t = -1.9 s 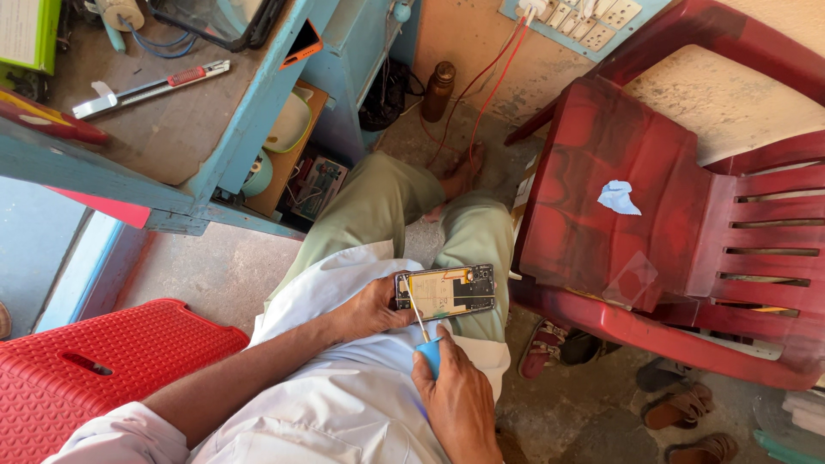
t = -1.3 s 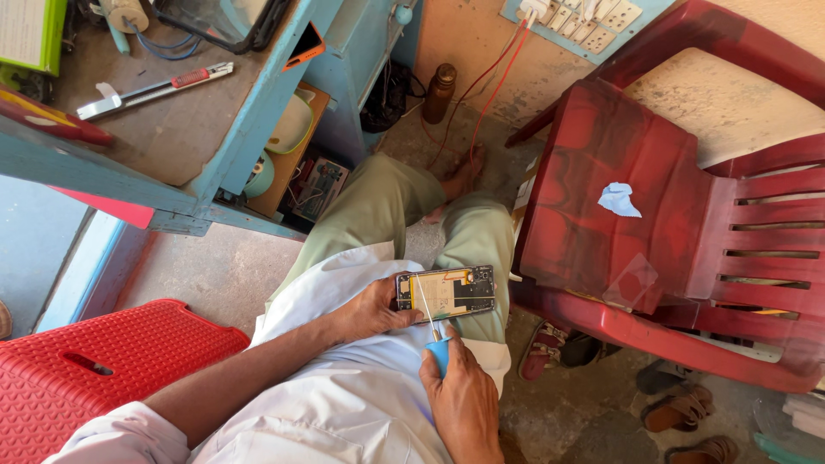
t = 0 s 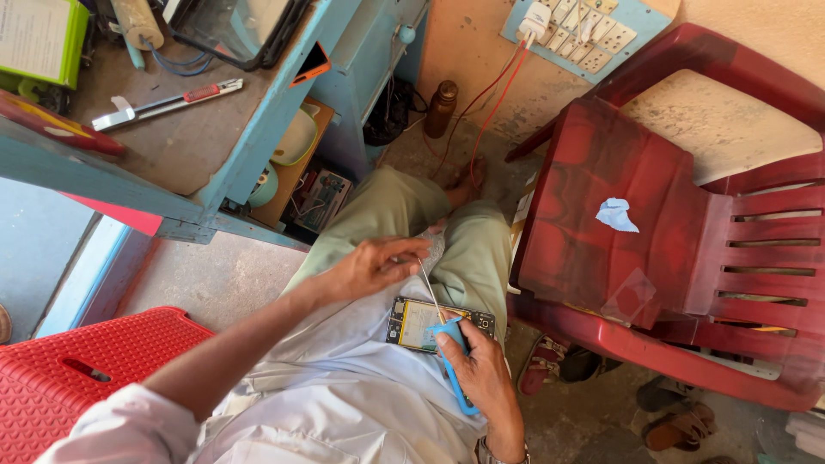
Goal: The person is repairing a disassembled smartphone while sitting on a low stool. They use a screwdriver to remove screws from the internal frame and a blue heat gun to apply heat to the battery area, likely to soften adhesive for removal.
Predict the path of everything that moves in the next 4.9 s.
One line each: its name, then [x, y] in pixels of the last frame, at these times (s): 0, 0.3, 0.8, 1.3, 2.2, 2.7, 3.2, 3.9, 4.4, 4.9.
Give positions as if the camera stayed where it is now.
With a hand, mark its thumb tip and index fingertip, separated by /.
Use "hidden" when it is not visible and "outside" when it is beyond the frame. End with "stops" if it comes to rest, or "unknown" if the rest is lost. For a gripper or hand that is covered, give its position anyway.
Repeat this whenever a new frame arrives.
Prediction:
left hand: [413, 272]/[424, 251] [405, 265]/[414, 259] [404, 280]/[407, 273] [403, 304]/[395, 298] [405, 301]/[398, 296] [408, 309]/[402, 295] [405, 309]/[403, 295] [391, 292]/[395, 293] [403, 307]/[399, 295] [396, 304]/[396, 294]
right hand: [440, 336]/[443, 313] [441, 336]/[442, 313] [440, 339]/[444, 314] [438, 339]/[443, 317] [438, 334]/[441, 321] stops

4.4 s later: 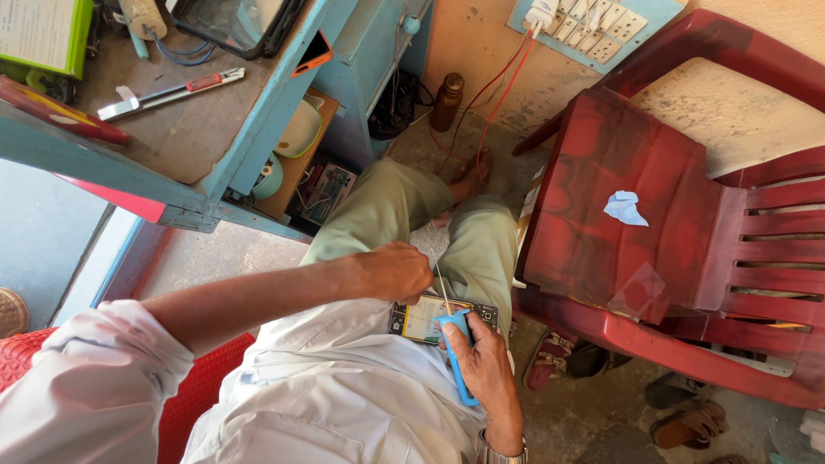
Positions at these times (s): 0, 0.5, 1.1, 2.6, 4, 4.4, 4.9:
disassembled smartphone: [442, 321] [443, 321] [442, 320] [444, 320] [445, 298] stops
left hand: [408, 302]/[403, 289] [400, 299]/[401, 289] [406, 299]/[402, 287] [396, 292]/[387, 274] [442, 261]/[451, 267] stops
right hand: [445, 325]/[443, 324] [447, 324]/[444, 322] [448, 324]/[443, 321] [449, 323]/[446, 320] [461, 325]/[480, 311] stops

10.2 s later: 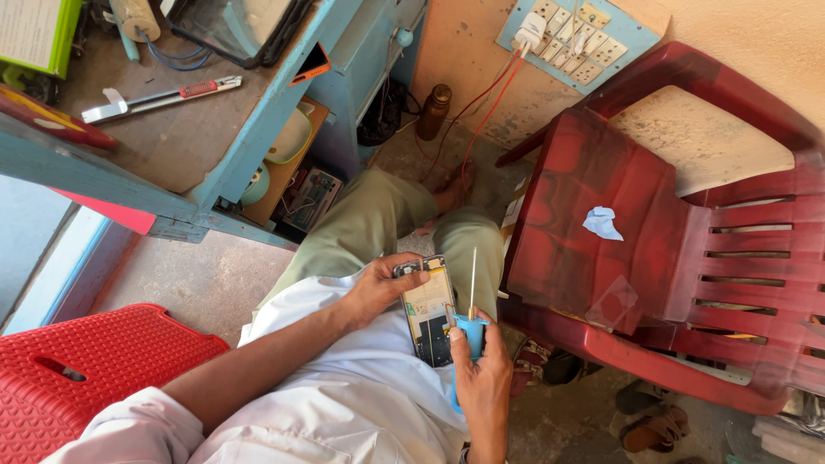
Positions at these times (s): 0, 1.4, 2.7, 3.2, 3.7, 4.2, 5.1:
disassembled smartphone: [428, 311] [390, 310] [387, 314] [386, 315] [409, 315] [426, 311] [424, 302]
blue electric tool with thin metal rod: [469, 339] [425, 329] [424, 331] [421, 330] [444, 333] [462, 341] [432, 338]
left hand: [425, 277]/[434, 273] [343, 241]/[344, 234] [355, 273]/[361, 267] [369, 279]/[364, 273] [370, 277]/[367, 258] [424, 281]/[444, 258] [399, 240]/[448, 255]
right hand: [456, 330]/[475, 312] [409, 330]/[419, 303] [405, 334]/[421, 306] [403, 334]/[417, 306] [431, 330]/[440, 309] [458, 332]/[458, 316] [419, 336]/[442, 313]

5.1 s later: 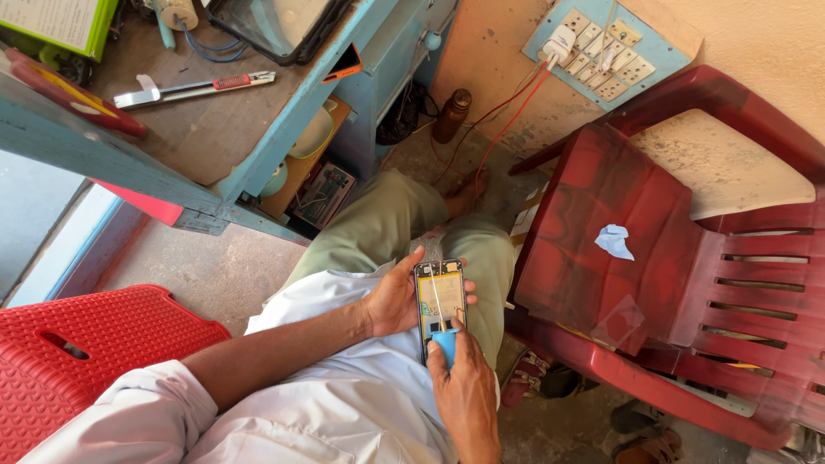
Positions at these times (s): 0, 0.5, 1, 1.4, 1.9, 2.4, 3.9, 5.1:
disassembled smartphone: [441, 309] [439, 310] [441, 308] [427, 312] [418, 319] [418, 314] [450, 316] [439, 302]
blue electric tool with thin metal rod: [446, 345] [443, 346] [438, 349] [464, 350] [449, 350] [458, 354] [513, 357] [499, 379]
left hand: [420, 245]/[467, 263] [419, 247]/[464, 263] [417, 245]/[464, 263] [417, 273]/[420, 259] [411, 292]/[423, 280] [377, 260]/[378, 251] [422, 327]/[449, 297] [415, 288]/[427, 291]
right hand: [433, 343]/[457, 321] [429, 346]/[453, 320] [423, 349]/[446, 317] [452, 347]/[468, 322] [432, 353]/[445, 323] [439, 358]/[450, 328] [499, 341]/[519, 325] [496, 365]/[505, 359]

